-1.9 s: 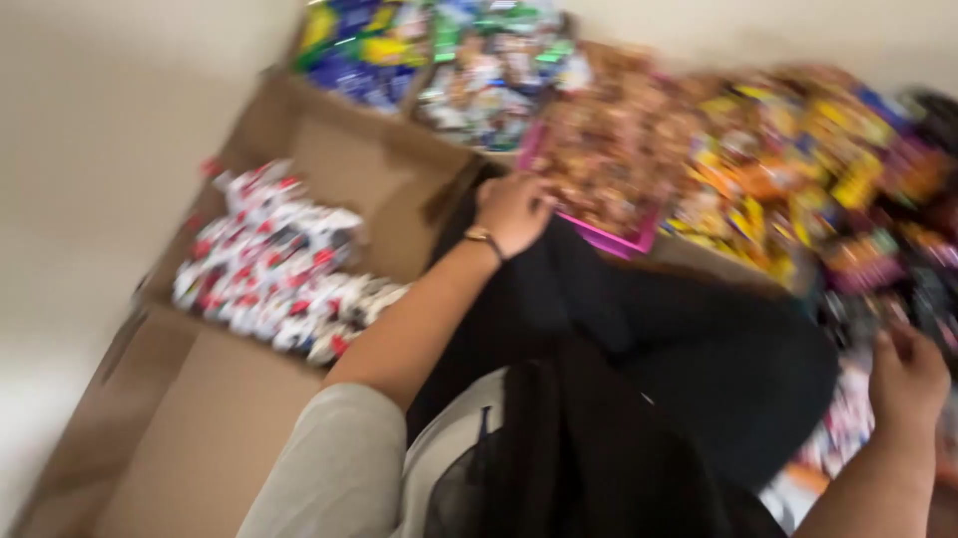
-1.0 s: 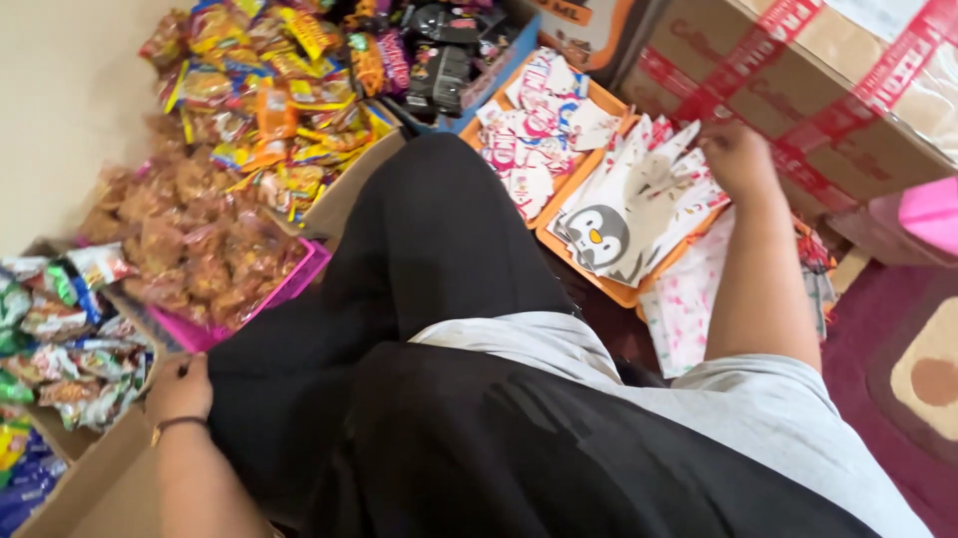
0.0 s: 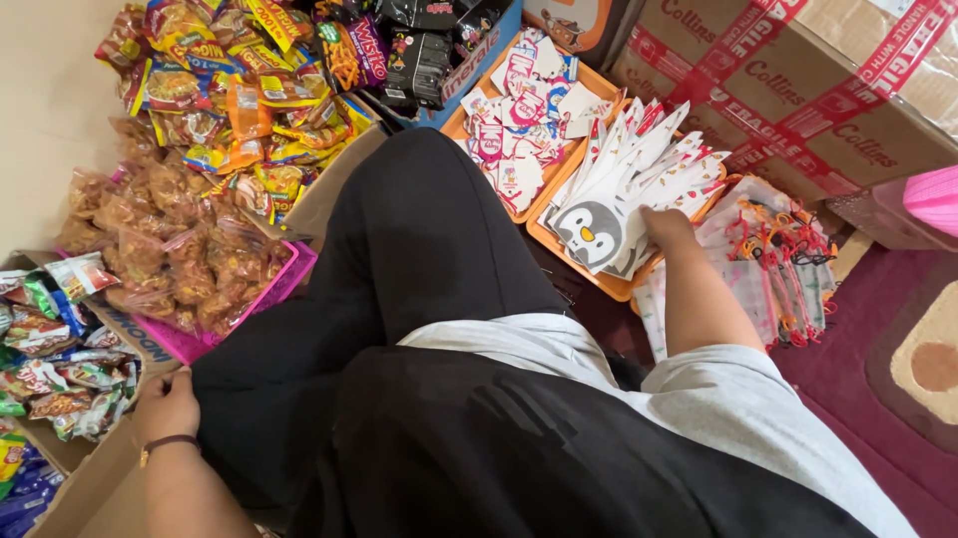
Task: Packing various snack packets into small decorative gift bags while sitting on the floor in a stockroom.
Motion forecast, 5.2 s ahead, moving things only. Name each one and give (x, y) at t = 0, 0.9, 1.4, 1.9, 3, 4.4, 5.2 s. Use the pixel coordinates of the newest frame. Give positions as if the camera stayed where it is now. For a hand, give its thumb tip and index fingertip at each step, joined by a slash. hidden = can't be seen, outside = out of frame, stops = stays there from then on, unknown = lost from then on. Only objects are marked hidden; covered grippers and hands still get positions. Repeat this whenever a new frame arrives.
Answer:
white penguin gift bag: (608, 218) (605, 157) (482, 65) (323, 194) (315, 293) (330, 354) (312, 366)
left hand: (183, 369)/(189, 376) (178, 377)/(183, 380) (191, 365)/(203, 371) (155, 291)/(169, 277) (315, 312)/(307, 310) (272, 349)/(288, 303) (244, 364)/(257, 320)
right hand: (642, 207)/(649, 235) (614, 104)/(613, 117) (554, 61)/(528, 72) (400, 151)/(378, 193) (298, 299)/(307, 292) (354, 378)/(347, 368) (352, 373)/(345, 371)

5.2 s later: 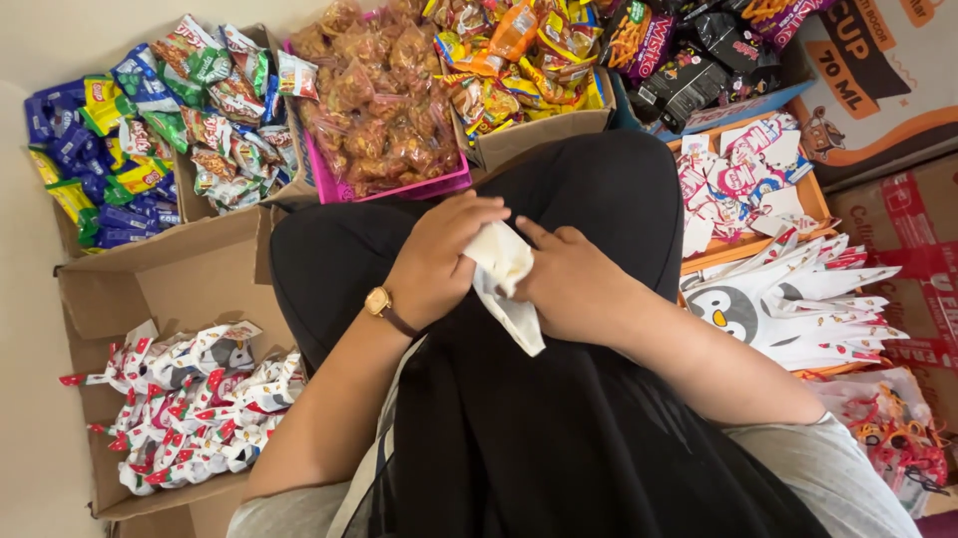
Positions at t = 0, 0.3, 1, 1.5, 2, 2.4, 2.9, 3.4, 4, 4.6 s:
white penguin gift bag: (504, 276) (502, 277) (390, 193) (376, 184) (374, 183) (376, 183) (375, 196) (361, 219) (357, 254) (386, 268)
clear packet of brown snacks: hidden hidden hidden (425, 115) (425, 103) (394, 123) (400, 162) (374, 209) (348, 260) hidden
left hand: (465, 240)/(509, 213) (467, 262)/(513, 221) (368, 175)/(377, 150) (346, 164)/(353, 128) (351, 159)/(356, 126) (351, 161)/(355, 129) (346, 187)/(344, 132) (322, 207)/(328, 156) (336, 240)/(349, 193) (363, 248)/(367, 229)
right hand: (533, 304)/(521, 298) (530, 315)/(518, 311) (469, 157)/(445, 152) (425, 147)/(432, 110) (436, 95)/(464, 85) (408, 102)/(399, 105) (394, 180)/(391, 155) (391, 217)/(372, 185) (379, 257)/(355, 254) (409, 263)/(406, 265)

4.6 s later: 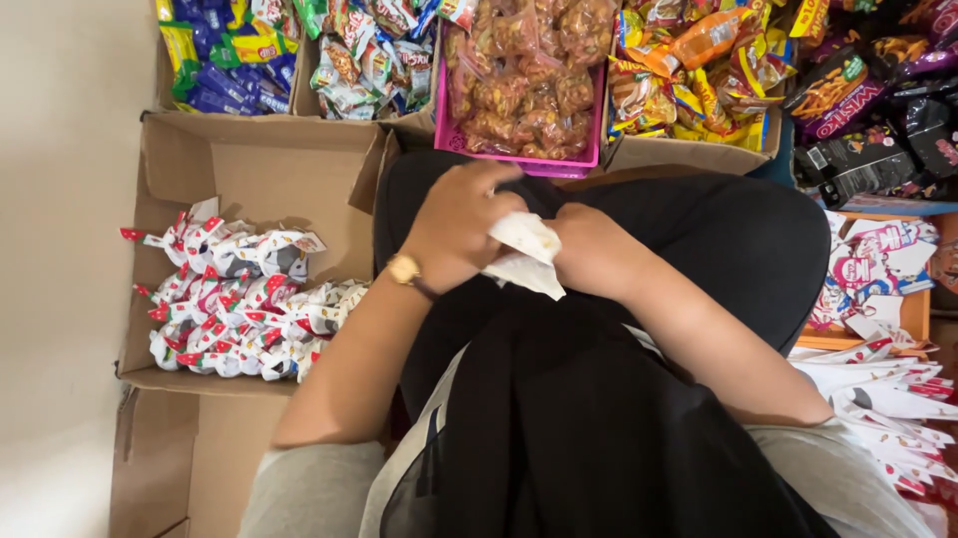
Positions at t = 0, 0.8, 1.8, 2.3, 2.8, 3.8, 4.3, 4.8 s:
white penguin gift bag: (524, 251) (516, 266) (550, 185) (532, 133) (516, 123) (452, 255) (447, 280) (442, 272)
green and white snack packet: hidden hidden hidden hidden (364, 76) (371, 265) (414, 277) hidden
left hand: (518, 226)/(526, 208) (515, 241)/(529, 214) (509, 187)/(493, 122) (367, 112)/(354, 91) (365, 97)/(356, 69) (405, 294)/(373, 243) (432, 296)/(402, 256) (409, 266)/(415, 199)
right hand: (542, 252)/(538, 253) (538, 274)/(532, 279) (533, 239)/(523, 196) (527, 186)/(513, 145) (533, 151)/(493, 126) (477, 265)/(437, 257) (487, 275)/(449, 270) (482, 278)/(447, 283)

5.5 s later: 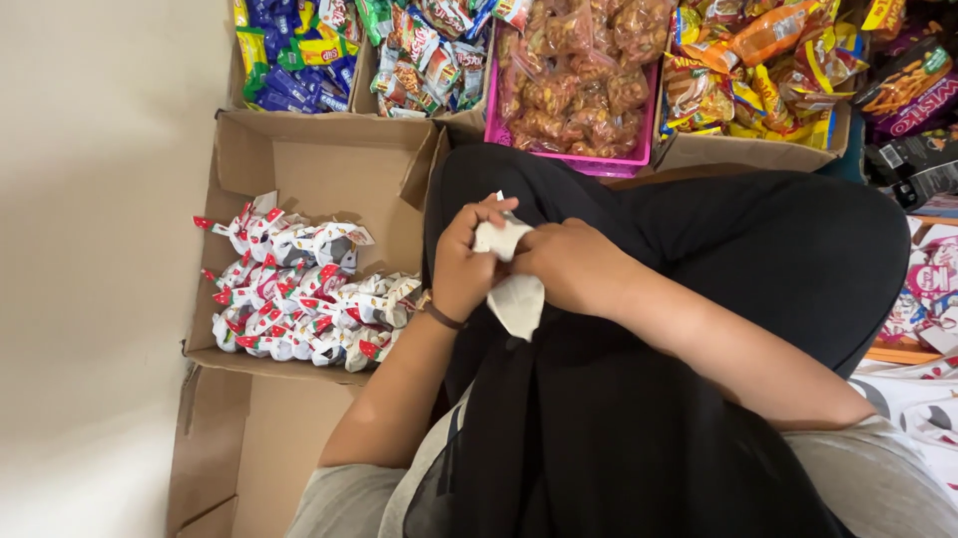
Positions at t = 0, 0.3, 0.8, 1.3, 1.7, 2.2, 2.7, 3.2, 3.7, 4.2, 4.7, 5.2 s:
white penguin gift bag: (509, 269) (512, 263) (504, 256) (513, 272) (513, 270) (517, 259) (545, 183) (475, 108) (416, 108) (421, 98) (449, 163) (497, 274)
green and white snack packet: hidden hidden hidden hidden (500, 254) (511, 206) (522, 160) (451, 101) (395, 97) (397, 84) (425, 155) hidden
blue snack bar packet: hidden hidden hidden hidden hidden hidden hidden hidden (306, 90) (316, 85) (337, 145) (435, 251)
left hand: (494, 242)/(502, 233) (495, 229)/(520, 192) (517, 243)/(509, 209) (490, 230)/(508, 217) (484, 217)/(506, 217) (528, 225)/(528, 200) (418, 133)/(441, 106) (357, 88)/(329, 79) (338, 108)/(332, 94) (321, 88)/(302, 80) (319, 163)/(314, 138) (422, 249)/(442, 255)
right hand: (546, 272)/(519, 276) (534, 272)/(505, 257) (544, 274)/(527, 269) (549, 274)/(528, 274) (548, 275)/(521, 273) (558, 256)/(526, 262) (588, 178)/(540, 178) (512, 110)/(461, 114) (446, 103)/(402, 107) (456, 103)/(407, 102) (492, 159)/(444, 174) (510, 265)/(480, 266)

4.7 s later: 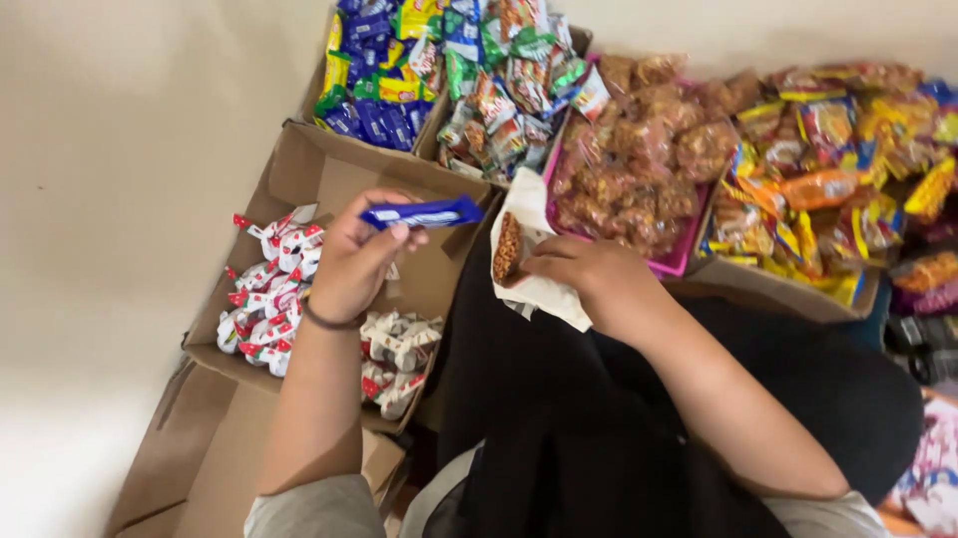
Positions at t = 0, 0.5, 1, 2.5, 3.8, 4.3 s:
white penguin gift bag: (528, 262) (547, 379) (536, 359) (565, 358) (575, 376) (588, 366)
blue snack bar packet: (422, 214) (508, 359) (519, 344) (558, 351) hidden hidden
left hand: (403, 228)/(402, 200) (495, 354)/(514, 366) (503, 332)/(526, 326) (576, 397)/(574, 344) (527, 292)/(544, 282) (601, 361)/(581, 321)
right hand: (571, 269)/(521, 271) (562, 373)/(533, 367) (563, 371)/(531, 372) (728, 303)/(663, 246) (606, 323)/(610, 327) (624, 319)/(640, 297)

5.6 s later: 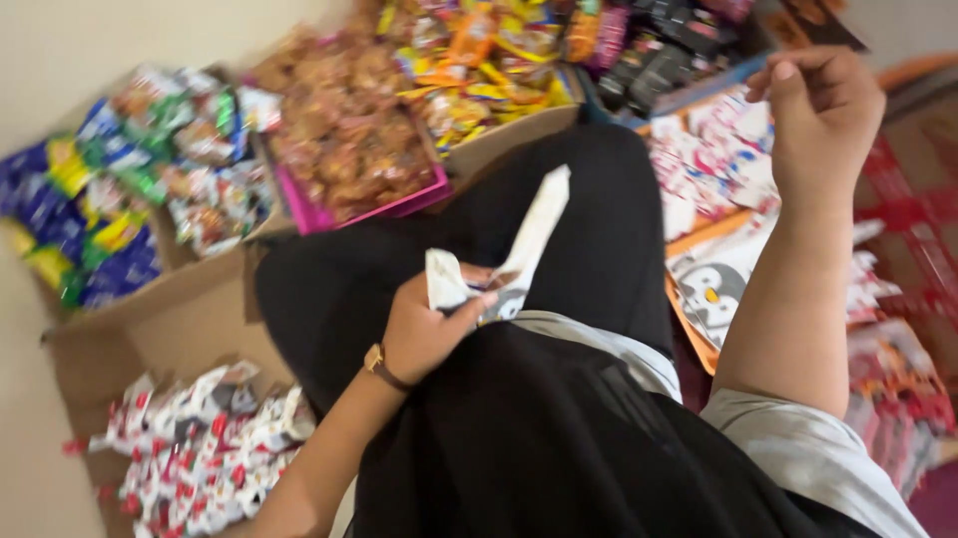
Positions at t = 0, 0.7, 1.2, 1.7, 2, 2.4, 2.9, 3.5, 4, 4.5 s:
white penguin gift bag: (497, 287) (580, 277) (581, 270) (592, 273) (596, 277) (580, 265) (545, 277) (484, 276) (454, 276) (466, 304)
printed gift tag with red loop: hidden (763, 172) (754, 173) (796, 140) (811, 124) (726, 189) (634, 209) (523, 258) (472, 293) (539, 332)
left hand: (487, 298)/(486, 281) (567, 290)/(569, 279) (572, 283)/(571, 271) (573, 285)/(580, 272) (575, 290)/(583, 274) (572, 279)/(566, 269) (538, 287)/(534, 278) (484, 278)/(469, 269) (453, 268)/(438, 258) (469, 285)/(458, 274)
right hand: (786, 65)/(778, 68) (757, 200)/(751, 200) (748, 190)/(737, 191) (817, 125)/(811, 121) (833, 110)/(824, 87) (731, 201)/(720, 157) (636, 221)/(621, 190) (517, 270)/(496, 198) (572, 333)/(501, 271) (485, 298)/(457, 215)

